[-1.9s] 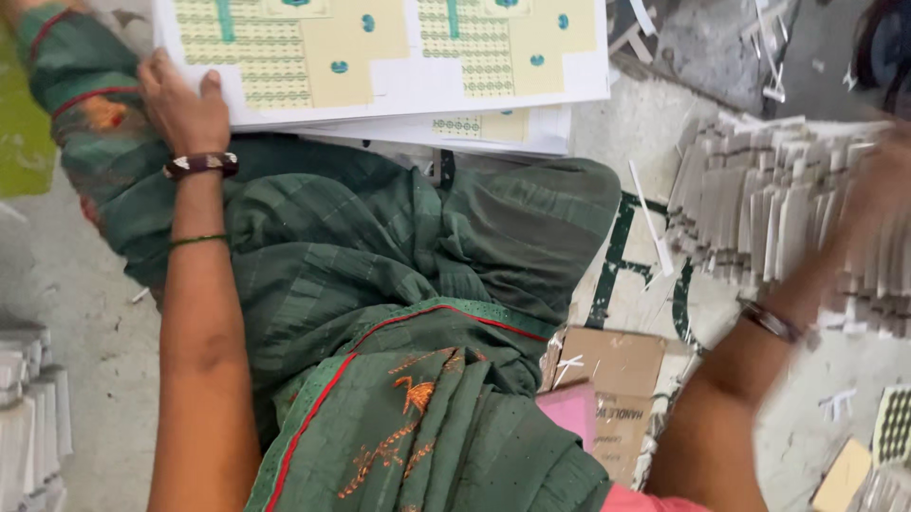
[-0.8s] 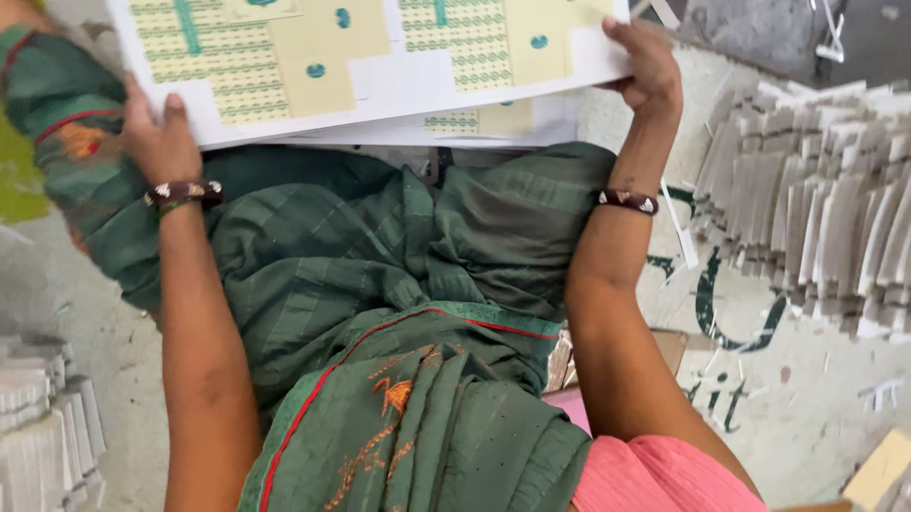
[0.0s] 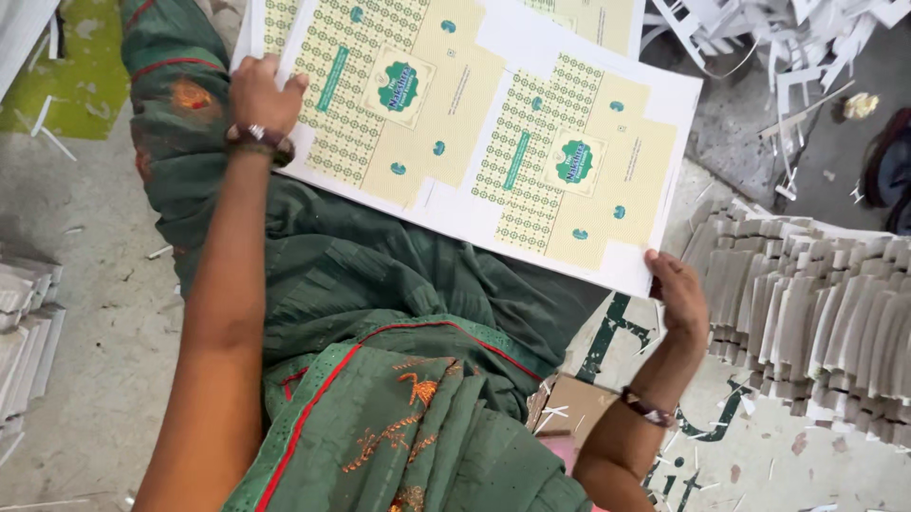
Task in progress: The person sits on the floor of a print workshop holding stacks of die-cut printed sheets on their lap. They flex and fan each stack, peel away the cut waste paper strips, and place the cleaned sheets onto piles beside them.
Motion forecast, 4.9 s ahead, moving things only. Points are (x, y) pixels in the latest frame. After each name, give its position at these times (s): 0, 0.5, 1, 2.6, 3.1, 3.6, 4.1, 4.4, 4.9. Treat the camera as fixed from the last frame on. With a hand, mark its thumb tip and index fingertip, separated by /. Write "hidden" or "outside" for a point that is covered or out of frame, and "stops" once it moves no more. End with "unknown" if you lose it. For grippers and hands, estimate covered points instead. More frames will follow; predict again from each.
stack of die-cut printed sheets: (481, 131) (486, 107) (558, 32) (540, 77) (528, 96) (501, 148) (490, 147) (487, 147) (470, 193)
left hand: (305, 75)/(278, 58) (327, 24)/(296, 29) outside outside outside (365, 28)/(345, 11) (376, 50)/(363, 41) (379, 40)/(365, 32) (323, 190)/(326, 159)
right hand: (650, 247)/(636, 248) (649, 146)/(646, 153) (836, 169)/(840, 161) (864, 181)/outside (855, 168)/(848, 142) (737, 172)/(719, 181) (561, 103)/(564, 96) (513, 58)/(530, 90) (520, 159)/(535, 186)

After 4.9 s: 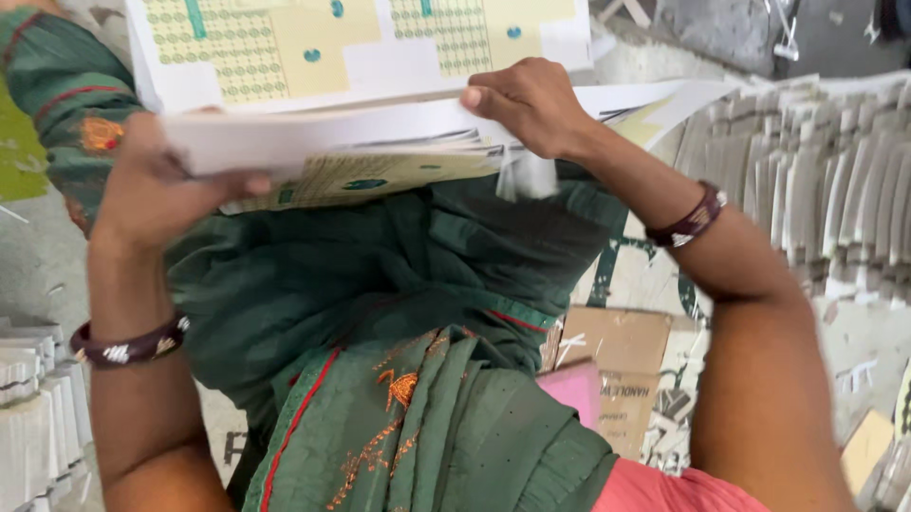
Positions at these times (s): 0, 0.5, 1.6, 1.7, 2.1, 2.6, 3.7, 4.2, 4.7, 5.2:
stack of die-cut printed sheets: (420, 146) (445, 202) (429, 205) (435, 197) (432, 156) (438, 156) (426, 113) (440, 104) (486, 68) (469, 92)
left hand: (261, 186)/(254, 151) (252, 274)/(255, 211) (367, 186)/(430, 191) (384, 178)/(436, 180) (385, 168)/(399, 171) (374, 181)/(399, 154) (403, 125)/(425, 117) (406, 104)/(415, 96) (375, 95)/(333, 35) (388, 108)/(383, 93)
right hand: (464, 94)/(493, 118) (451, 159)/(482, 170) (450, 208)/(474, 177) (465, 191)/(467, 164) (429, 141)/(425, 119) (458, 137)/(418, 124) (403, 86)/(406, 19) (418, 170)/(426, 95) (399, 122)/(411, 89) (350, 171)/(389, 134)

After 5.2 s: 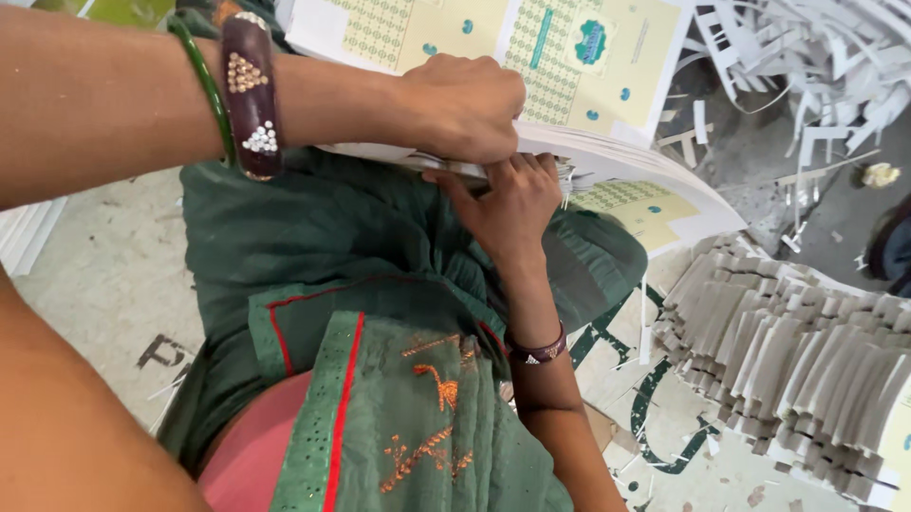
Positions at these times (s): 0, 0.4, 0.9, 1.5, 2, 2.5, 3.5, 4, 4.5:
stack of die-cut printed sheets: (555, 159) (550, 213) (549, 221) (546, 233) (545, 213) (535, 142) (512, 152) (513, 169) (502, 172)
left hand: (487, 140)/(486, 128) (549, 222)/(476, 239) (599, 227)/(506, 252) (615, 263)/(499, 257) (540, 238)/(527, 186) (429, 126)/(414, 44) (416, 75)/(408, 111) (421, 96)/(407, 123) (400, 100)/(379, 136)
right hand: (433, 172)/(477, 160) (462, 260)/(478, 246) (487, 346)/(455, 283) (494, 350)/(446, 280) (513, 295)/(474, 258) (474, 203)/(474, 156) (470, 232)/(450, 174) (471, 263)/(445, 195) (445, 255)/(419, 189)

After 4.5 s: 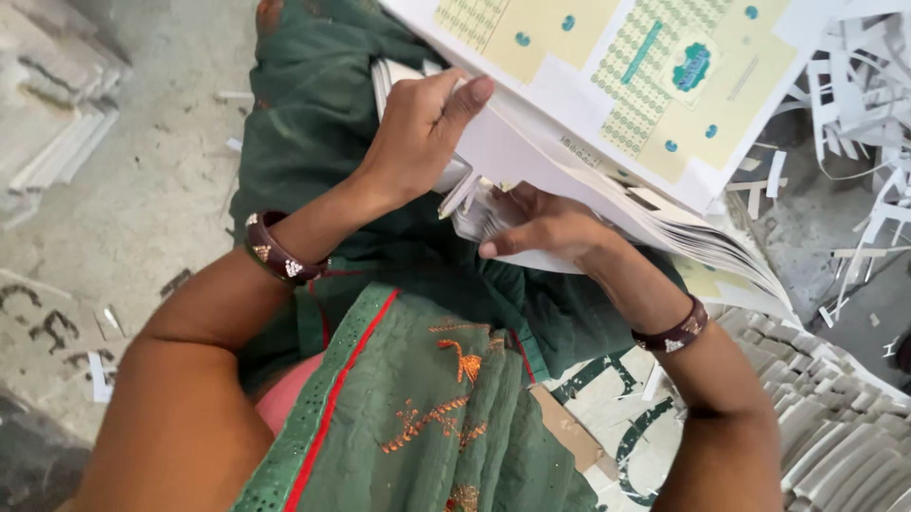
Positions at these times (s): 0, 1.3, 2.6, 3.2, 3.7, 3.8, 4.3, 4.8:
left hand: (490, 86)/(453, 115) (480, 136)/(460, 125) (453, 182)/(462, 160) (537, 211)/(510, 68) (521, 175)/(526, 145) (521, 170)/(527, 146) (508, 200)/(508, 174) (510, 221)/(518, 185)
right hand: (489, 250)/(476, 176) (493, 255)/(487, 216) (579, 220)/(558, 191) (528, 193)/(522, 179) (483, 187)/(476, 165) (482, 188)/(474, 166) (454, 193)/(451, 162) (453, 220)/(443, 191)

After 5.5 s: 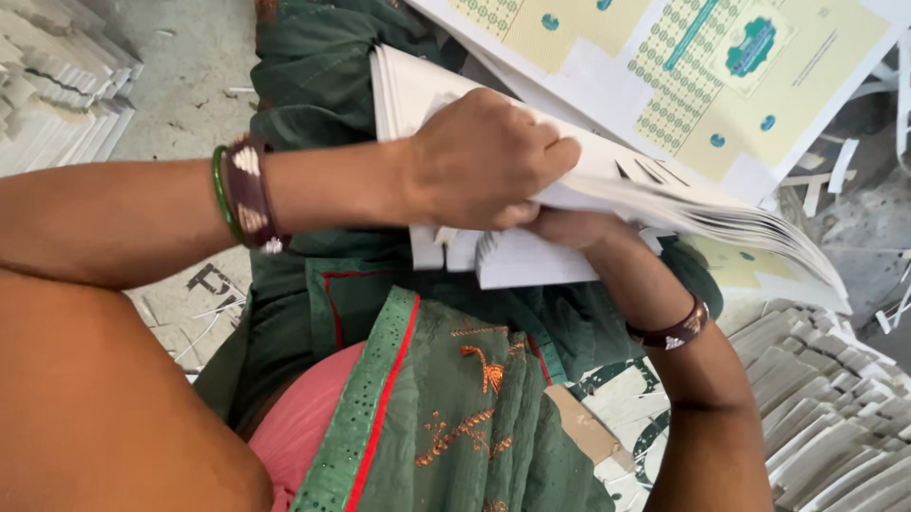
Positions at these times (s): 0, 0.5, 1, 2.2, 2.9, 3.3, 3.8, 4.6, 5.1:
stack of die-cut printed sheets: (591, 185) (597, 197) (571, 216) (603, 199) (623, 149) (633, 136) (616, 141) (604, 178) (608, 169)
left hand: (526, 195)/(536, 157) (546, 201)/(559, 160) (491, 255)/(492, 219) (543, 202)/(543, 171) (518, 150)/(513, 101) (526, 116)/(530, 74) (545, 81)/(550, 48) (501, 169)/(492, 131) (490, 167)/(503, 142)
right hand: (505, 218)/(492, 184) (506, 229)/(506, 188) (459, 255)/(450, 211) (505, 247)/(509, 212) (552, 127)/(555, 95) (540, 90)/(545, 76) (638, 94)/(696, 3) (633, 71)/(640, 59) (605, 88)/(597, 55)

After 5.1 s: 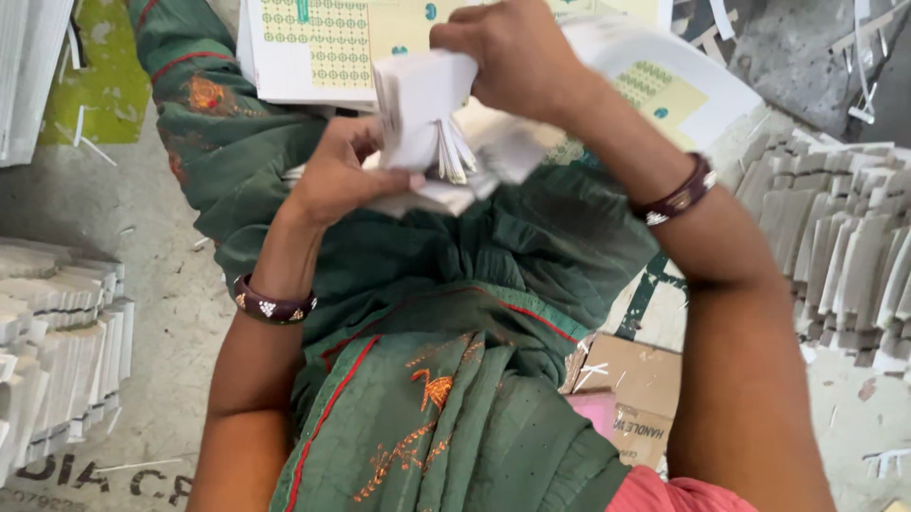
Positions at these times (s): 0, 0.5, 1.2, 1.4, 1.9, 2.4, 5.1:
stack of die-cut printed sheets: (512, 128) (495, 91) (496, 86) (519, 91) (519, 103) (513, 97) (495, 103)
left hand: (419, 183)/(419, 157) (387, 57)/(403, 56) (397, 14)/(405, 61) outside (363, 13)/outside (403, 84)/(388, 67) (492, 62)/(480, 38)
right hand: (471, 69)/(445, 49) (490, 33)/outside (472, 151)/(472, 119) (473, 176)/(456, 142) (383, 72)/(398, 39) unknown

